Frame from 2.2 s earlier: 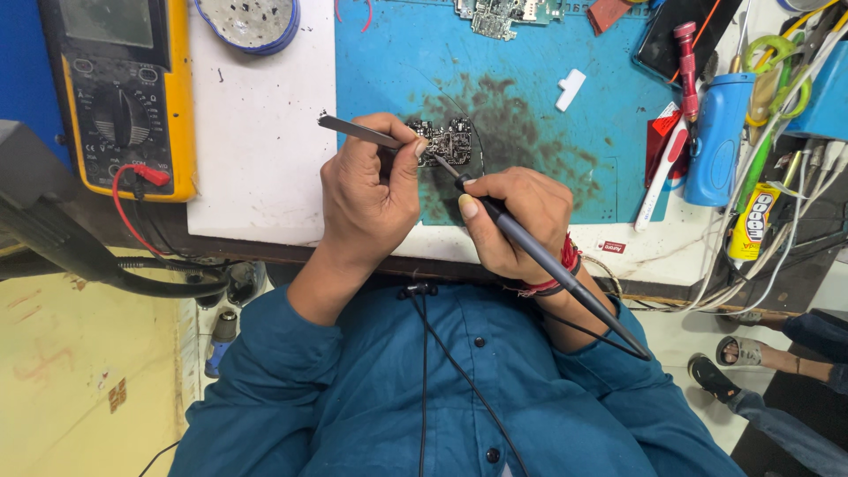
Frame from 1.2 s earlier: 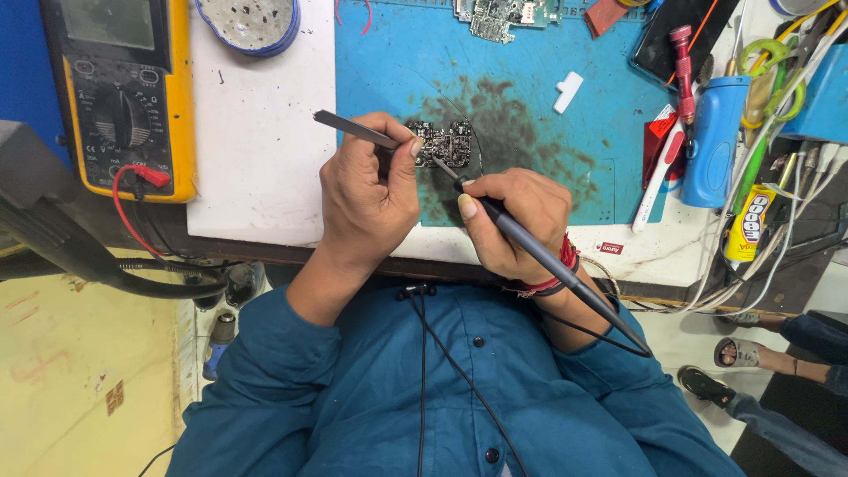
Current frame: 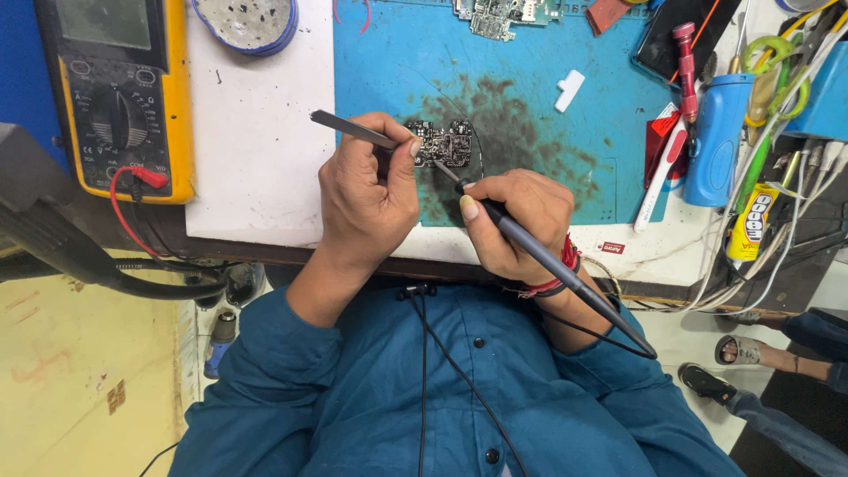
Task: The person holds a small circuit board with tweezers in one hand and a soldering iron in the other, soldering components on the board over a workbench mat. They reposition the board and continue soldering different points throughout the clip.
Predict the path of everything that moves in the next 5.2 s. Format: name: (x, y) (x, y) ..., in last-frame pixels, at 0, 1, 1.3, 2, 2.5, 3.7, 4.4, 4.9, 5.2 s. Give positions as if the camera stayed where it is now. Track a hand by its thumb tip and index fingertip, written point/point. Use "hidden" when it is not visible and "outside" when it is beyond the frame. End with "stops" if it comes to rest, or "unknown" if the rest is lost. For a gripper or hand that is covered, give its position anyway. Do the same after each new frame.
metal tweezers: (367, 135) (369, 134) (370, 131) (365, 139) (351, 189) (156, 11) (150, 16) (249, 82) (348, 136)
grey corded soldering iron: (525, 238) (523, 239) (527, 234) (476, 184) (472, 179) (477, 186) (483, 187) (523, 188) (544, 209)
left hand: (414, 137)/(402, 131) (415, 138)/(403, 133) (414, 135)/(402, 130) (405, 138)/(390, 119) (393, 167)/(380, 143) outside outside (325, 73)/(305, 68) (407, 134)/(397, 131)
right hand: (466, 197)/(476, 191) (464, 197)/(473, 189) (473, 188)/(478, 183) (439, 162)/(462, 115) (443, 163)/(456, 116) (440, 169)/(461, 120) (440, 166)/(465, 122) (486, 151)/(504, 128) (502, 171)/(502, 162)

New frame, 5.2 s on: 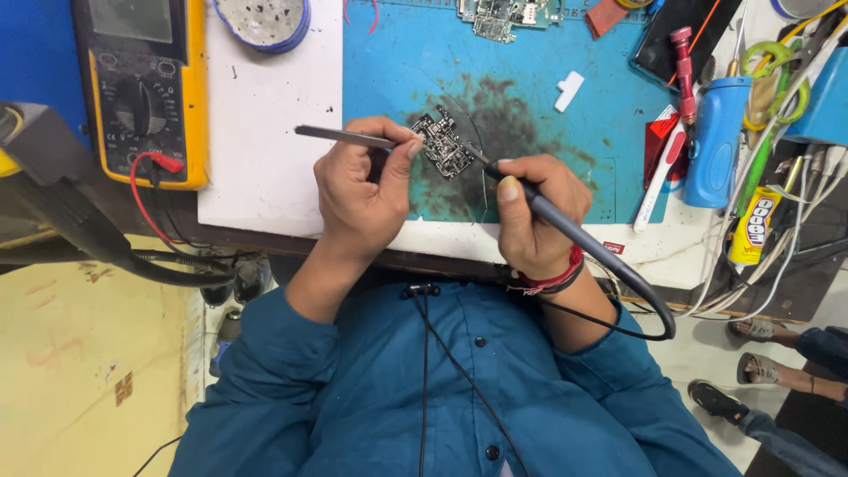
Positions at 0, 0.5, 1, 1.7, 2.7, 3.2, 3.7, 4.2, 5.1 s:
metal tweezers: (359, 139) (355, 139) (365, 136) (374, 135) (371, 131) stops
grey corded soldering iron: (550, 213) (542, 225) (535, 221) (532, 221) (528, 222) (525, 224) (488, 196) (513, 163) (521, 184)
right hand: (508, 175)/(509, 167) (486, 184)/(490, 177) (472, 187)/(484, 174) (466, 189)/(480, 174) (470, 186)/(477, 174) (470, 186)/(476, 177) (452, 184)/(466, 150) (474, 167)/(515, 102) (480, 156)/(509, 113)

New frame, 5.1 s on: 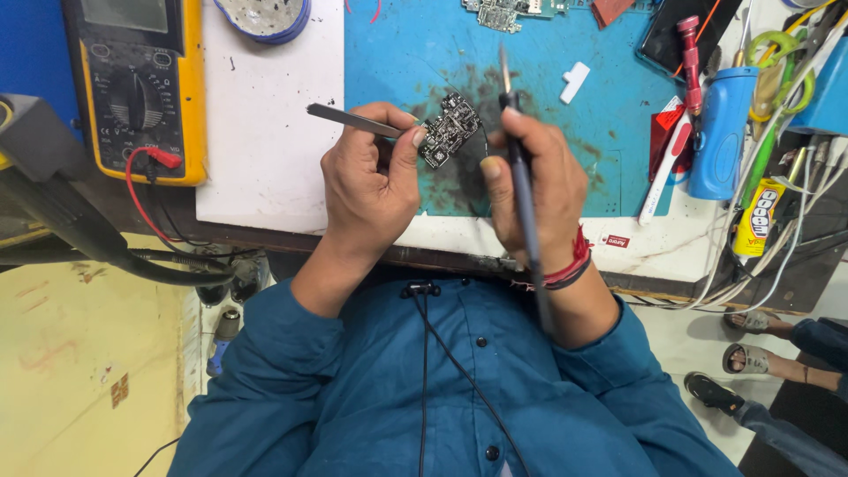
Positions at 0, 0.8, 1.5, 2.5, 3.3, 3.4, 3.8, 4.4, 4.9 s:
metal tweezers: (367, 125) (385, 136) stops
grey corded soldering iron: (521, 179) (546, 221) (544, 221) (546, 221) (542, 220) stops
left hand: (420, 127)/(405, 119) (431, 138)/(419, 132) (434, 139)/(425, 136) stops
right hand: (480, 151)/(508, 107) (504, 184)/(507, 185) (497, 183)/(503, 184) (503, 182)/(507, 183) (497, 183)/(503, 184) stops

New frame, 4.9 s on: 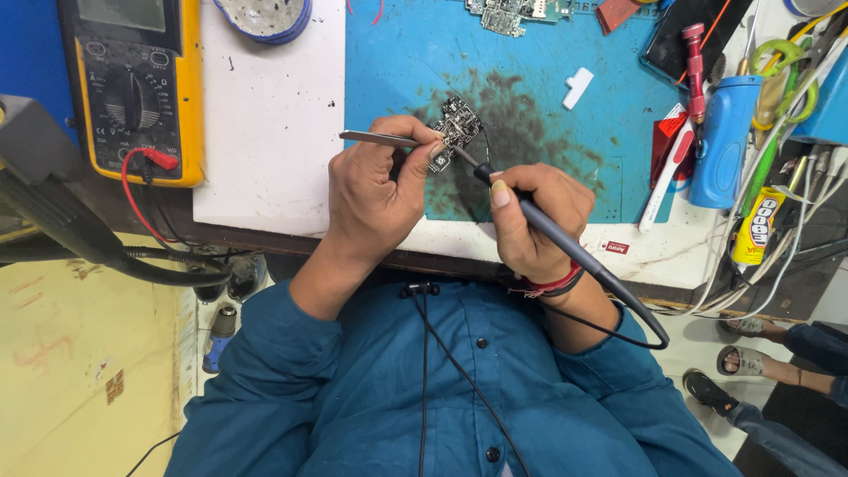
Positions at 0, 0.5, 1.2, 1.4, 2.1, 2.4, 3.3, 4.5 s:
grey corded soldering iron: (541, 221) (480, 185) (547, 209) (546, 221) (541, 224) stops
right hand: (499, 184)/(503, 185) (442, 183)/(465, 121) (502, 180)/(518, 158) (499, 183)/(501, 175) (490, 181)/(492, 175) stops

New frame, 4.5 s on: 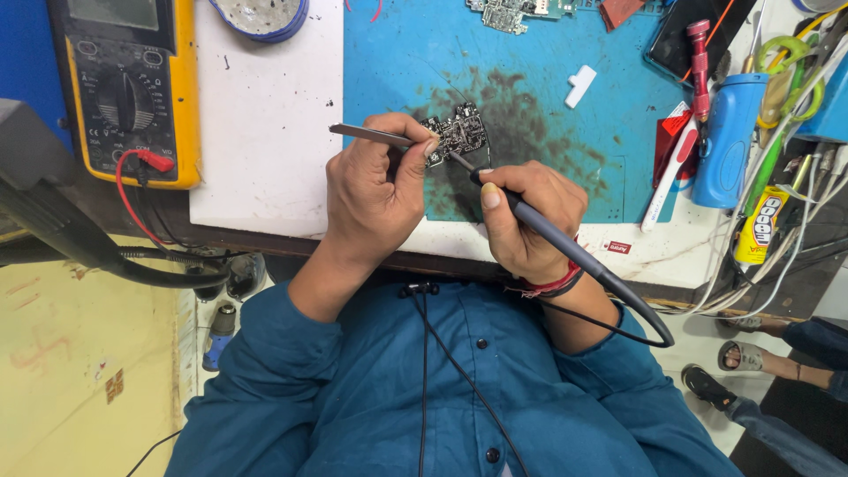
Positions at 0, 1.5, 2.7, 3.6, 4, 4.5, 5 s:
grey corded soldering iron: (538, 223) (538, 223) (537, 223) (535, 223) (535, 223) (536, 224) (510, 205)
right hand: (489, 182)/(490, 177) (487, 181)/(489, 178) (486, 182)/(490, 177) (487, 181)/(490, 176) (487, 181)/(489, 176) (487, 179)/(490, 176) (474, 175)/(480, 136)

